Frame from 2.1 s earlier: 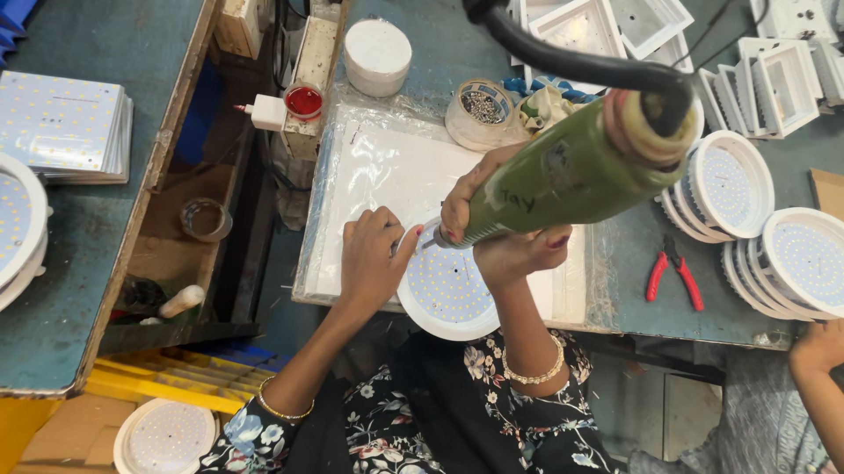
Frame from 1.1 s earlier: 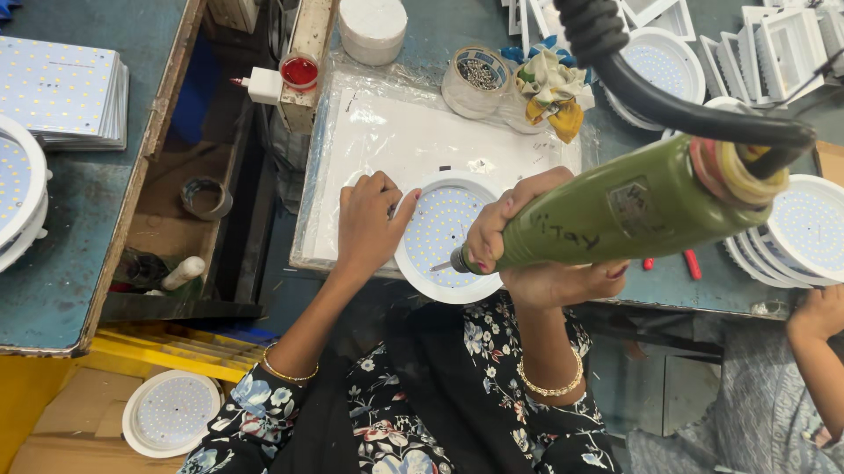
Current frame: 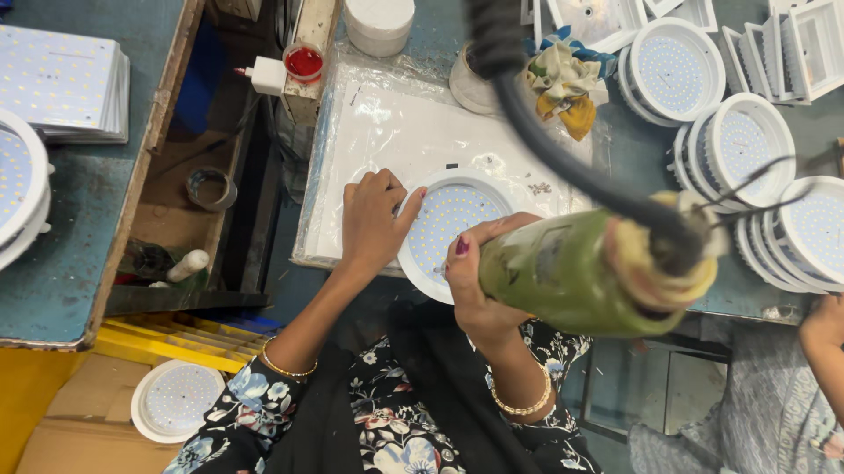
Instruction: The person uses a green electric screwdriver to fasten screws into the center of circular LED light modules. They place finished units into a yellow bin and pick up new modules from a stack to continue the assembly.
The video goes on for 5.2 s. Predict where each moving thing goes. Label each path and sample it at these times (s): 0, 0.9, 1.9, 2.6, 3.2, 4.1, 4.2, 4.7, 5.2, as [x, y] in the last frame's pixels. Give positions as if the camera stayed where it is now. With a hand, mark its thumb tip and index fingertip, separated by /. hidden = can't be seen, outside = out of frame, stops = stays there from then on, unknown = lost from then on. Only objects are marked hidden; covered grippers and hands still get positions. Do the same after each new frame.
green electric screwdriver: [580, 270] [734, 176] [740, 201] [647, 154] [642, 165] [574, 115] [556, 58] hidden hidden
round white LED module: [456, 237] [447, 239] [466, 231] [21, 340] [168, 444] hidden hidden hidden hidden
round white LED module: [823, 230] [823, 230] [823, 230] [823, 230] [823, 230] [823, 230] [823, 230] [823, 230] [825, 192]
left hand: [424, 195]/[406, 213] [406, 227]/[408, 220] [421, 236]/[392, 214] outside [100, 414]/[122, 425] [275, 278]/[281, 289] [286, 267]/[291, 276] unknown
right hand: [459, 242]/[496, 228] [657, 217]/[681, 194] [697, 238]/[705, 240] [650, 188]/[632, 180] [649, 138]/[617, 177] [580, 173]/[588, 147] [581, 134]/[586, 105] [623, 131]/[664, 81] [765, 228]/[840, 227]

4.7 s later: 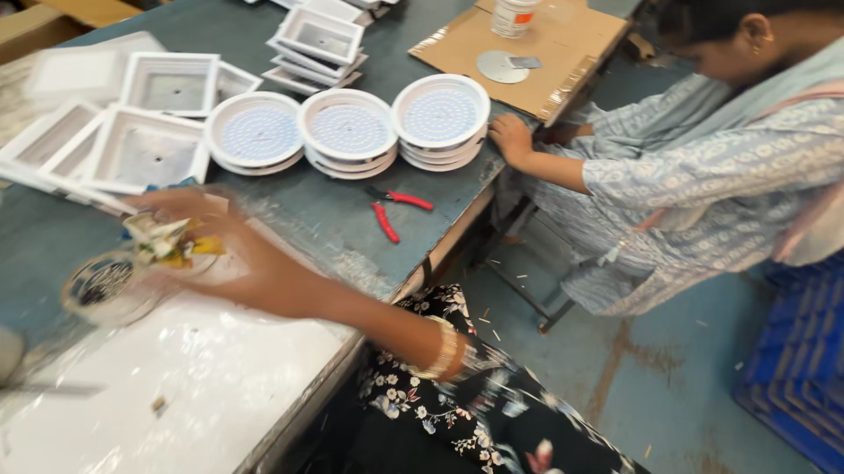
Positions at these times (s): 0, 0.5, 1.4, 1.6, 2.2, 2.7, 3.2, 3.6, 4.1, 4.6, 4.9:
round white LED module: [440, 111] [433, 99] [371, 210] [295, 359] [182, 440] [203, 418] [204, 408] [208, 406] stops
right hand: [184, 280]/[178, 213] [440, 146]/[464, 108] [440, 230]/[434, 205] [376, 348]/[362, 324] [269, 395]/[247, 347] [252, 348]/[255, 337] stops

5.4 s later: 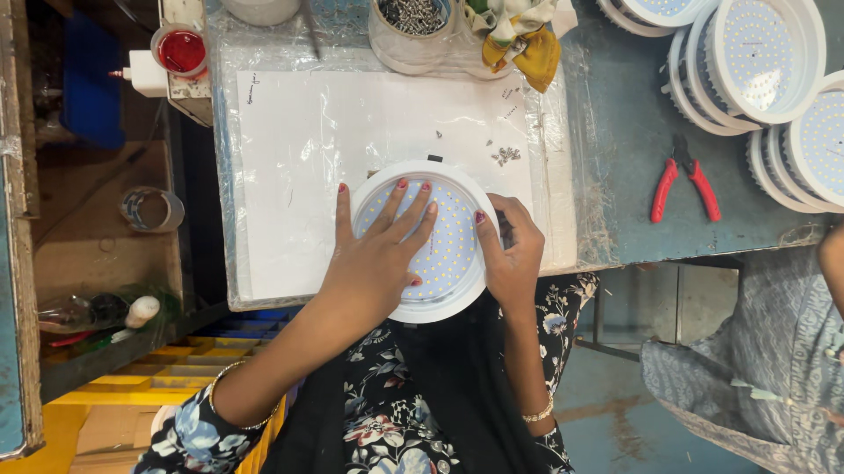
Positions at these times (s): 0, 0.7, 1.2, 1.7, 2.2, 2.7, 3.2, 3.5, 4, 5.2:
green electric screwdriver: [311, 29] [311, 29] [311, 29] [311, 29] [311, 29] hidden hidden outside [671, 169] [504, 213]
round white LED module: [423, 241] [425, 246] [423, 254] [415, 305] stops
small metal screw: hidden hidden hidden hidden hidden [405, 246] [426, 268] [432, 279] [481, 461] hidden
left hand: [414, 282]/[432, 209] [412, 282]/[434, 210] [414, 264]/[433, 203] [482, 152]/[480, 161] [462, 209]/[450, 199] [404, 251]/[387, 235] [419, 282]/[409, 251] [426, 287]/[412, 255] [405, 295]/[404, 229] [395, 287]/[404, 227]
right hand: [478, 213]/[479, 199] [480, 213]/[480, 199] [483, 211]/[487, 192] [516, 226]/[562, 195] [610, 205]/[650, 184] unknown

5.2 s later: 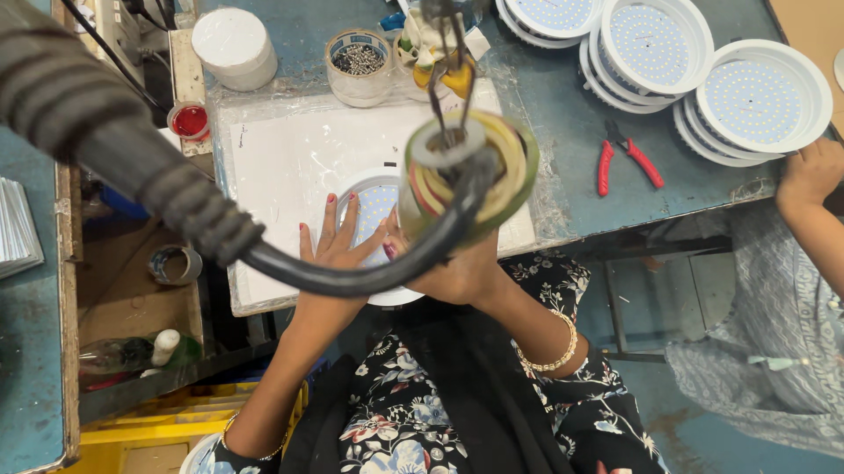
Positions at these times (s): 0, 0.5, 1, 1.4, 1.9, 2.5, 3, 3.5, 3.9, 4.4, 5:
green electric screwdriver: [455, 184] [494, 115] [634, 19] [603, 13] [605, 17] [546, 11] [550, 18] [493, 62] [495, 64] [507, 79] [567, 60]
small metal screw: hidden hidden hidden hidden [428, 219] [415, 233] [408, 230] [413, 228] [411, 223] stops
left hand: [392, 277]/[390, 223] [391, 274]/[388, 224] [445, 157]/[443, 148] [451, 164]/[443, 158] [427, 217]/[422, 209] [415, 239]/[412, 203] [413, 235]/[401, 203] [410, 272]/[396, 211] [410, 270]/[395, 209] [411, 267]/[395, 208] [416, 228]/[413, 218]
right hand: [391, 255]/[396, 222] [426, 204]/[432, 184] outside [658, 103]/[544, 64] [733, 61]/[510, 85] [625, 90]/[456, 83] [641, 81]/[459, 80] [502, 126]/[428, 90] [503, 135]/[436, 93] [516, 127]/[443, 103] [596, 135]/[467, 105]

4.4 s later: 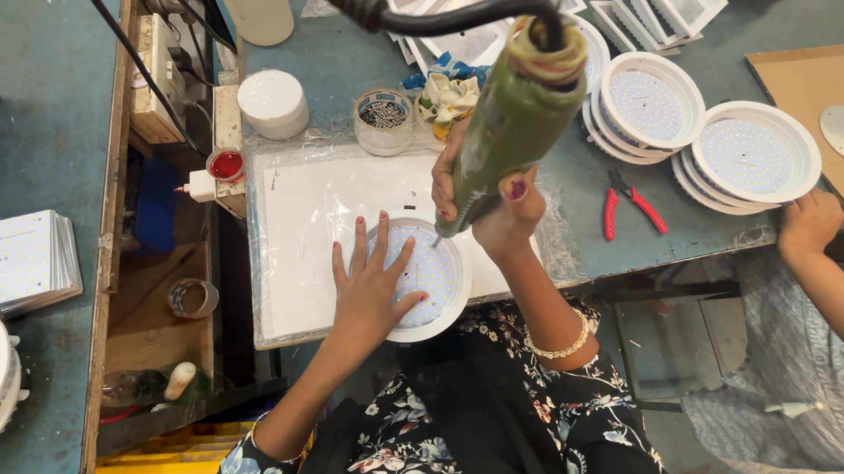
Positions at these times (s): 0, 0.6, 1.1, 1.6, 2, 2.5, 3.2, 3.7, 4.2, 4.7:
green electric screwdriver: [512, 132] [563, 118] [583, 118] [568, 126] [554, 131] [555, 129] [608, 111] [626, 109] [625, 118] [535, 115]
small metal screw: [435, 248] [427, 253] hidden hidden hidden [419, 264] [418, 269] [418, 271] [416, 272] [438, 244]
left hand: [425, 298]/[411, 242] [431, 260]/[428, 252] [410, 262]/[408, 260] [417, 269]/[420, 255] [426, 278]/[416, 273] [412, 267]/[420, 252] [414, 273]/[418, 240] [410, 273]/[419, 240] [417, 279]/[418, 238] [424, 283]/[415, 241]
right hand: [522, 169]/[459, 151] [584, 173]/[482, 152] [604, 179]/[492, 156] [581, 187]/[486, 160] [568, 191]/[473, 167] [567, 190]/[473, 167] [658, 173]/[506, 154] [701, 161]/[528, 152] [683, 170]/[523, 157] [538, 165]/[474, 144]

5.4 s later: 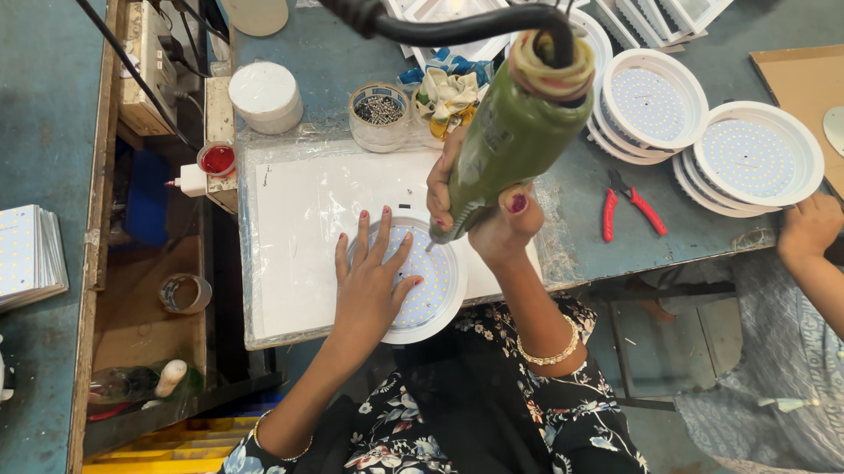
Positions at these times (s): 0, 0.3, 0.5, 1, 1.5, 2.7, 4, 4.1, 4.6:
green electric screwdriver: [514, 132] [506, 127] [537, 121] [560, 136] [645, 157] [692, 161] [552, 132] [523, 129] [504, 128]
small metal screw: hidden hidden hidden hidden hidden [453, 223] [429, 270] [427, 269] [424, 259]
left hand: [420, 282]/[410, 240] [421, 284]/[411, 240] [422, 283]/[417, 252] [428, 273]/[421, 272] [423, 222]/[415, 215] [443, 232]/[446, 223] [423, 266]/[416, 242] [415, 268]/[409, 236] [412, 272]/[407, 241]
right hand: [518, 192]/[450, 161] [515, 175]/[447, 157] [540, 187]/[465, 154] [568, 205]/[487, 168] [667, 230]/[554, 179] [712, 235]/[580, 187] [560, 200]/[474, 164] [531, 194]/[457, 157] [512, 189]/[445, 155]

